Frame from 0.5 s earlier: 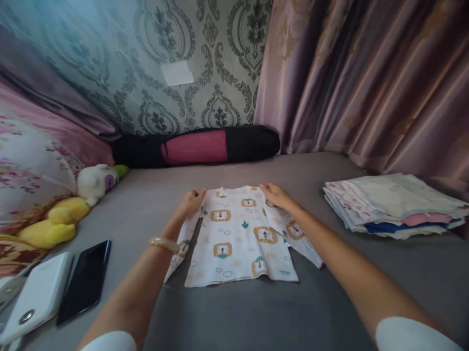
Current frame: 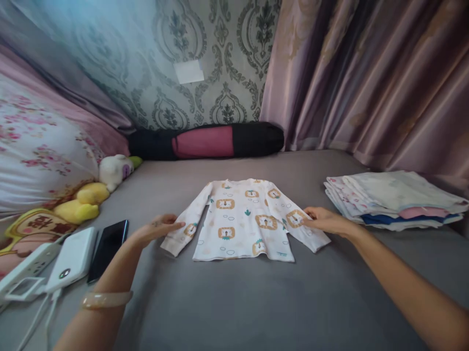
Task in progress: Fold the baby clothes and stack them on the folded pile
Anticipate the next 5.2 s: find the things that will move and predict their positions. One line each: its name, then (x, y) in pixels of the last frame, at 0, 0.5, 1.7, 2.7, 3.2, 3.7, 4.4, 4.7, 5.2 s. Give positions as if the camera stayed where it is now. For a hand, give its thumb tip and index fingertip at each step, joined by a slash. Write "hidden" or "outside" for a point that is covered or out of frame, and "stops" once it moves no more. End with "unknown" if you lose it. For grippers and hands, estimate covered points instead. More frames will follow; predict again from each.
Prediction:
left hand: (186, 223)/(181, 228) (160, 189)/(158, 191) (193, 206)/(191, 204) (207, 232)/(199, 228) (204, 206)/(201, 199) (209, 201)/(210, 197) (229, 179)/(230, 179) (229, 180)/(229, 182) (224, 183)/(227, 182)
right hand: (299, 222)/(298, 220) (320, 181)/(316, 182) (285, 206)/(285, 210) (286, 236)/(294, 243) (246, 216)/(248, 204) (259, 205)/(263, 201) (256, 175)/(252, 174) (254, 183)/(250, 182) (254, 182)/(251, 180)

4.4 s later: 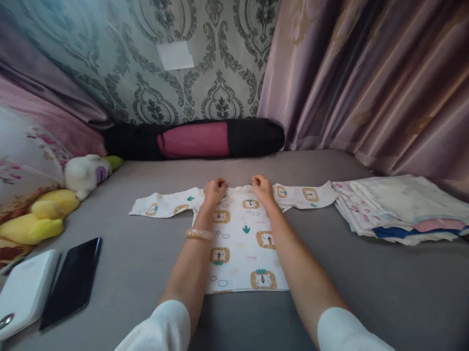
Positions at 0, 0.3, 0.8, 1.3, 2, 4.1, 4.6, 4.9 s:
left hand: (224, 183)/(226, 183) (225, 185)/(224, 187) (218, 188)/(222, 186) (223, 185)/(225, 178) (276, 209)/(272, 195) (265, 205)/(265, 196) (213, 195)/(214, 192) (213, 193)/(219, 195)
right hand: (254, 179)/(250, 178) (252, 188)/(247, 186) (252, 187)/(249, 184) (251, 185)/(249, 177) (310, 202)/(304, 192) (282, 168)/(281, 165) (244, 187)/(243, 183) (226, 193)/(223, 195)

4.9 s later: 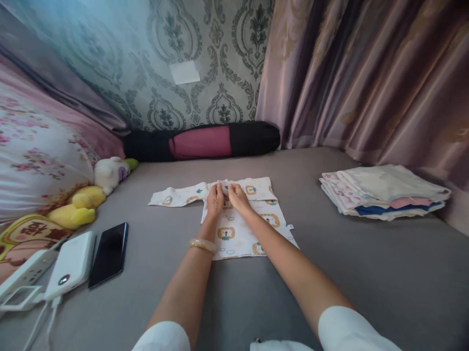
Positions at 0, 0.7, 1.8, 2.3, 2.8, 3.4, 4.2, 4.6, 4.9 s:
left hand: (219, 185)/(223, 187) (222, 194)/(225, 189) (222, 192)/(226, 187) (223, 192)/(225, 189) (234, 195)/(233, 185) (235, 193)/(230, 183) (237, 194)/(229, 186) (237, 204)/(232, 191) (245, 238)/(243, 218)
right hand: (230, 185)/(228, 187) (250, 188)/(262, 182) (246, 187)/(256, 180) (258, 185)/(269, 179) (237, 192)/(235, 183) (243, 189)/(244, 180) (254, 189)/(258, 181) (252, 202)/(250, 191) (250, 234)/(244, 217)

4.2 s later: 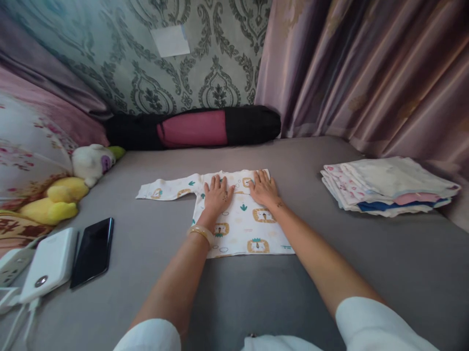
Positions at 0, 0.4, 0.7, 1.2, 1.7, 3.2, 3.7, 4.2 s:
left hand: (233, 187)/(225, 178) (233, 198)/(227, 184) (240, 236)/(238, 213) (224, 225)/(218, 208) (238, 224)/(231, 207) (142, 189)/(140, 191) (150, 192)/(147, 194) (133, 166)/(124, 166)
right hand: (251, 182)/(256, 173) (248, 196)/(247, 183) (245, 230)/(239, 212) (262, 214)/(264, 197) (236, 197)/(234, 186) (206, 187)/(210, 178) (201, 186)/(205, 176) (196, 190)/(202, 178)

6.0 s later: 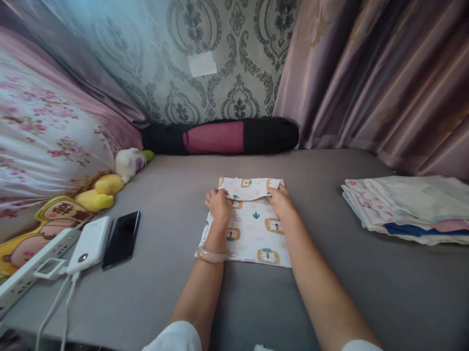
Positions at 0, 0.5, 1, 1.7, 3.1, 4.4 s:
left hand: (224, 200)/(227, 194) (223, 195)/(224, 195) (225, 197)/(225, 191) (245, 191)/(243, 182) (236, 189)/(227, 181) (235, 200)/(230, 187)
right hand: (266, 189)/(267, 182) (274, 191)/(274, 181) (278, 192)/(281, 178) (248, 193)/(249, 184) (269, 189)/(277, 181) (263, 199)/(263, 188)

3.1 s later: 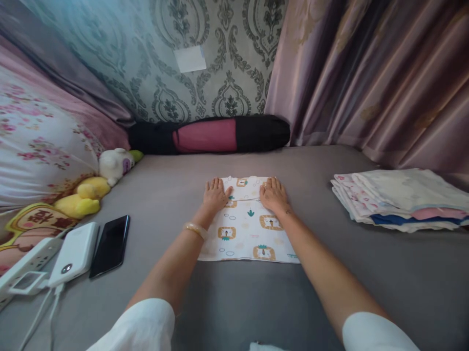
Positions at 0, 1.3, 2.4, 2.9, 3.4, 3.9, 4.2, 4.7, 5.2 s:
white lion-print baby shirt: (245, 215) (246, 217) (245, 218) (245, 216) (245, 214) (246, 222) (248, 236) (248, 221) (248, 211)
left hand: (231, 188)/(221, 180) (229, 199)/(224, 186) (243, 261)/(250, 240) (240, 258)/(241, 258) (219, 254)/(224, 250) (195, 263)/(212, 256) (195, 274)/(205, 273) (208, 212)/(209, 211) (212, 196)/(213, 196)
right hand: (263, 186)/(270, 179) (257, 196)/(257, 186) (250, 254)/(244, 230) (249, 260)/(243, 245) (283, 248)/(268, 243) (318, 264)/(287, 251) (323, 280)/(297, 272) (293, 216)/(288, 217) (284, 197)/(284, 198)

